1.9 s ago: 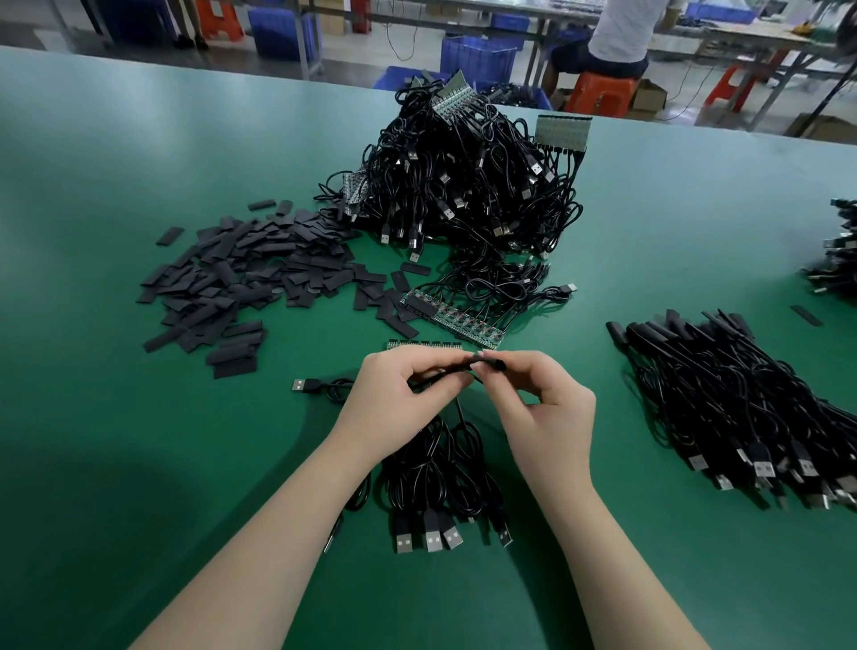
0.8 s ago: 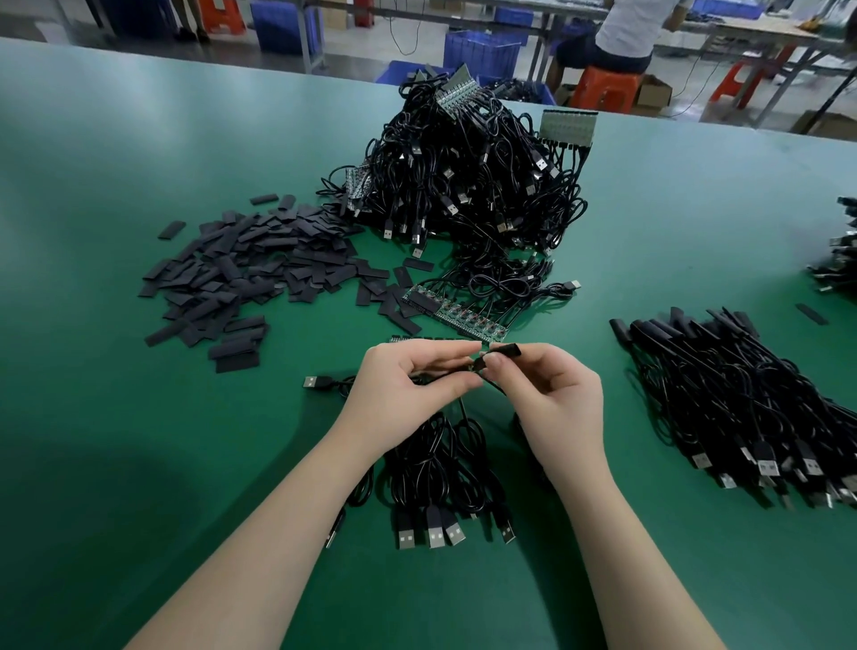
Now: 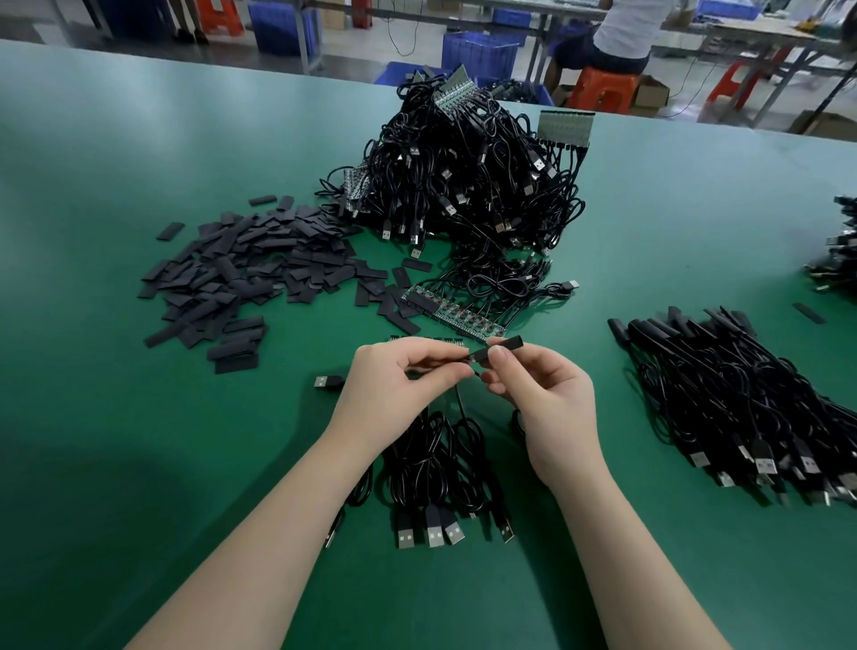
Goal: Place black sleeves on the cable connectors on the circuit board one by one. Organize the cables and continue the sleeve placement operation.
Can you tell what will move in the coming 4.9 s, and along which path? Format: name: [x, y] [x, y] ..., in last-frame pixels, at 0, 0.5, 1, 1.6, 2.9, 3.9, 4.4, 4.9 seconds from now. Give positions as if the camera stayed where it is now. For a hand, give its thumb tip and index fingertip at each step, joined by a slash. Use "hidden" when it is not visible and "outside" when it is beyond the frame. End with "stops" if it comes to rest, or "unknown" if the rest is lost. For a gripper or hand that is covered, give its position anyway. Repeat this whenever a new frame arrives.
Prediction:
coiled black USB cable: [340, 385] [343, 381] [347, 381] [344, 379] [435, 371] hidden hidden hidden
flat black sleeve: [499, 348] [493, 351] [497, 349] [490, 353] [511, 320] hidden hidden hidden
coiled black USB cable: [469, 445] [469, 445] [469, 445] [469, 445] [469, 445] [469, 445] [462, 443] [497, 471]
left hand: [467, 367]/[473, 345] [466, 367]/[473, 353] [463, 367]/[468, 349] [456, 368]/[466, 349] [471, 371]/[464, 316] [431, 350]/[414, 317] [416, 342]/[406, 313] [433, 341]/[397, 295]
right hand: [485, 354]/[486, 352] [480, 352]/[479, 355] [477, 354]/[473, 361] [466, 360]/[463, 371] [495, 339]/[486, 336] [476, 372]/[485, 374] [456, 378]/[445, 386] [446, 334]/[449, 331]

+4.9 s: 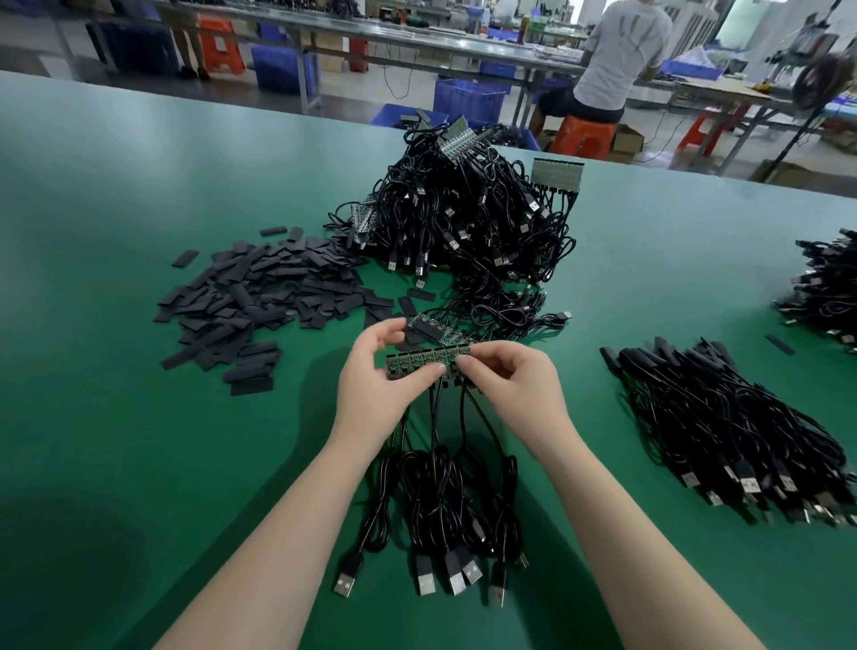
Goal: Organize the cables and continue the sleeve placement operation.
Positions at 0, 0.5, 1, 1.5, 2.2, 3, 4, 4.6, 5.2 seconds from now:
green circuit board strip with attached USB cables: [435, 462] [434, 468] [432, 474] [431, 478] [436, 478] [430, 474] [475, 477] stops
coiled black USB cable: [506, 488] [504, 495] [506, 501] [502, 504] [508, 508] [521, 433] [367, 427] stops
flat black sleeve: hidden hidden hidden hidden hidden hidden hidden [296, 350] [499, 374]
left hand: [444, 363]/[410, 320] [458, 368]/[422, 319] [457, 371]/[415, 338] [451, 380]/[404, 356] [460, 384]/[425, 353] [451, 381]/[418, 343] [286, 367]/[274, 349] [288, 352]/[295, 340] [484, 355]/[499, 339]
right hand: [456, 357]/[460, 354] [462, 359]/[466, 362] [465, 364]/[469, 373] [459, 369]/[463, 383] [459, 370]/[467, 370] [613, 336]/[615, 341] [494, 383]/[496, 375] [502, 400]/[508, 395] [493, 398]/[502, 378]

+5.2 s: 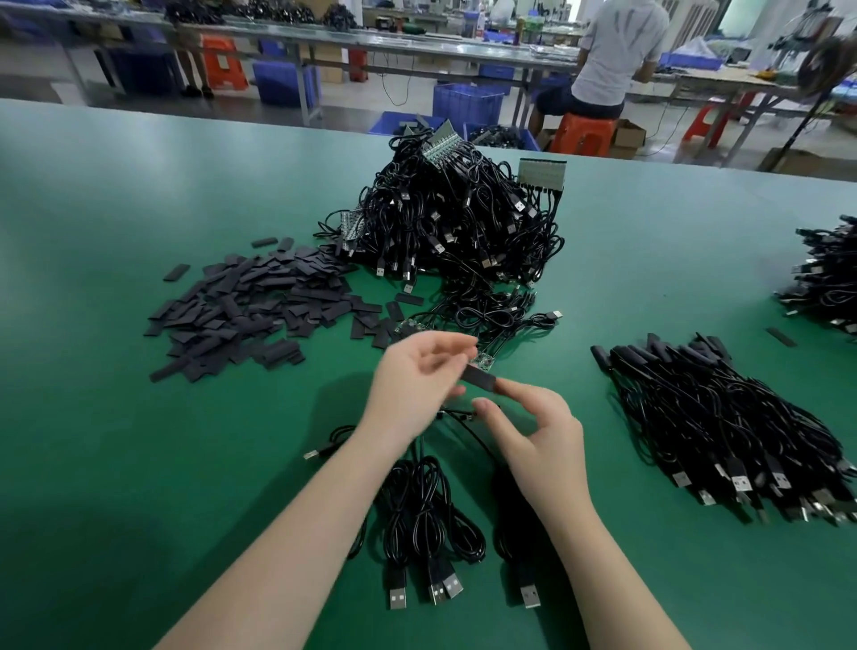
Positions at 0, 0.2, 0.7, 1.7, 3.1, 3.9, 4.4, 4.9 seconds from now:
flat black sleeve: [478, 378] [495, 386] [490, 394] [498, 397] [520, 384] stops
left hand: [463, 359]/[477, 342] [478, 385]/[490, 366] [479, 405]/[493, 374] [477, 407]/[491, 386] [480, 401]/[480, 382] stops
right hand: [473, 403]/[481, 382] [490, 392]/[492, 391] [490, 394]/[484, 388] [485, 395]/[508, 426] [517, 382]/[521, 386] [519, 383]/[525, 384] stops

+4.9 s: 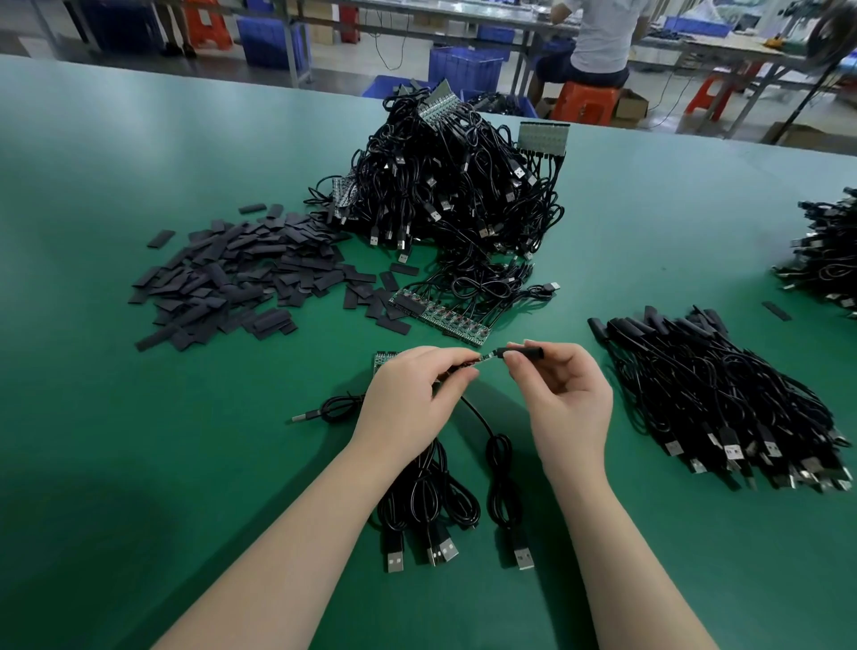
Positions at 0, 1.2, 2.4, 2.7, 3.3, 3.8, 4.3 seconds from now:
flat black sleeve: [521, 352] [512, 360] [506, 359] [511, 356] [505, 360] [500, 360] [493, 356]
right hand: [509, 358]/[524, 352] [497, 367]/[509, 356] [493, 363]/[505, 359] [500, 360]/[510, 357] [497, 365]/[503, 359] [483, 367]/[498, 349] [481, 365]/[503, 322]

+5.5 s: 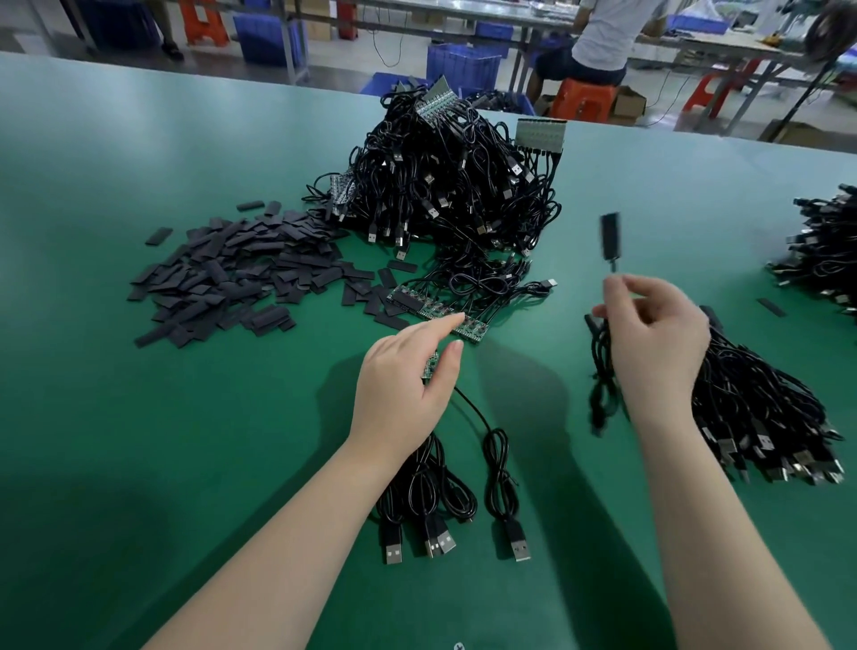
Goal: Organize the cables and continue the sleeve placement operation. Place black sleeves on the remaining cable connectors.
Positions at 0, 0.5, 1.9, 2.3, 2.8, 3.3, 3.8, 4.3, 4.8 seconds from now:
coiled black USB cable: [499, 473] [499, 473] [507, 492] [509, 497] [508, 502] [481, 367] [348, 381] [326, 387] [325, 384]
flat black sleeve: hidden hidden hidden hidden hidden hidden hidden [280, 314] [346, 283]
left hand: [453, 341]/[458, 314] [445, 336]/[456, 318] [449, 356]/[429, 308] [449, 357]/[425, 319] [450, 352]/[423, 316] [415, 309]/[388, 273] [286, 328]/[284, 304] [263, 311]/[275, 298] [348, 286]/[347, 279]
right hand: [610, 278]/[603, 285] [625, 355]/[624, 351] [451, 347]/[456, 346] [459, 346]/[463, 355] [461, 347]/[461, 354] [521, 242]/[522, 238] [476, 333]/[482, 331] [461, 386]/[461, 380] [471, 366]/[475, 349]

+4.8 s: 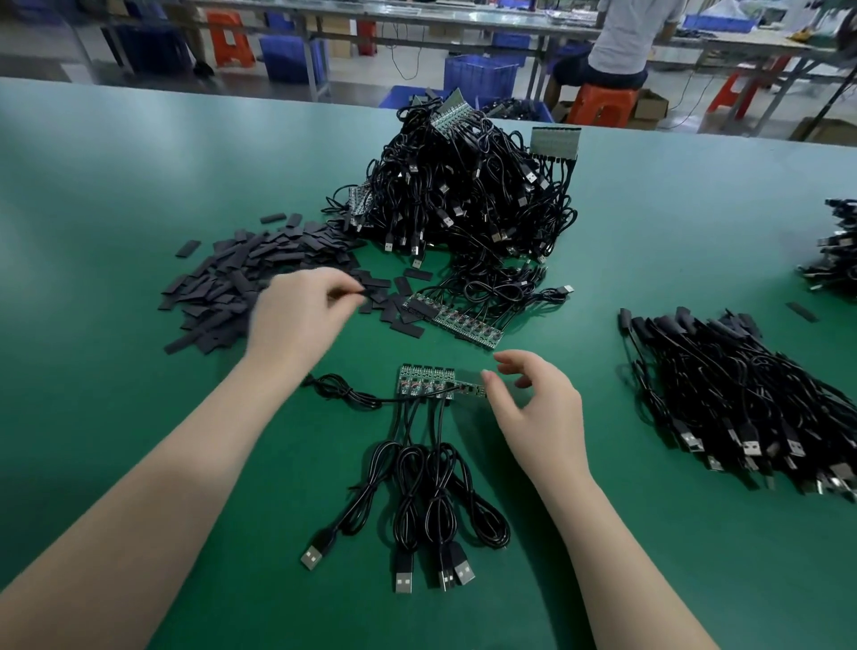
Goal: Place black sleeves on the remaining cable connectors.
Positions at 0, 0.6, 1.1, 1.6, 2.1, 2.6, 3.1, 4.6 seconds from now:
flat black sleeve: [363, 291] [489, 362] [490, 370] [518, 362] [512, 359] [512, 359] stops
left hand: [364, 294]/[363, 288] [477, 380]/[492, 346] [471, 379]/[486, 359] [472, 387]/[471, 373] [469, 367]/[470, 360] [472, 369]/[474, 363] [473, 369]/[480, 360] [475, 373]/[481, 356]
right hand: [486, 373]/[490, 356] [499, 363]/[498, 351] [479, 380]/[486, 365] [513, 359]/[518, 363] [510, 358]/[522, 365] [506, 359]/[516, 357] [499, 362]/[511, 354] [489, 368]/[500, 357]

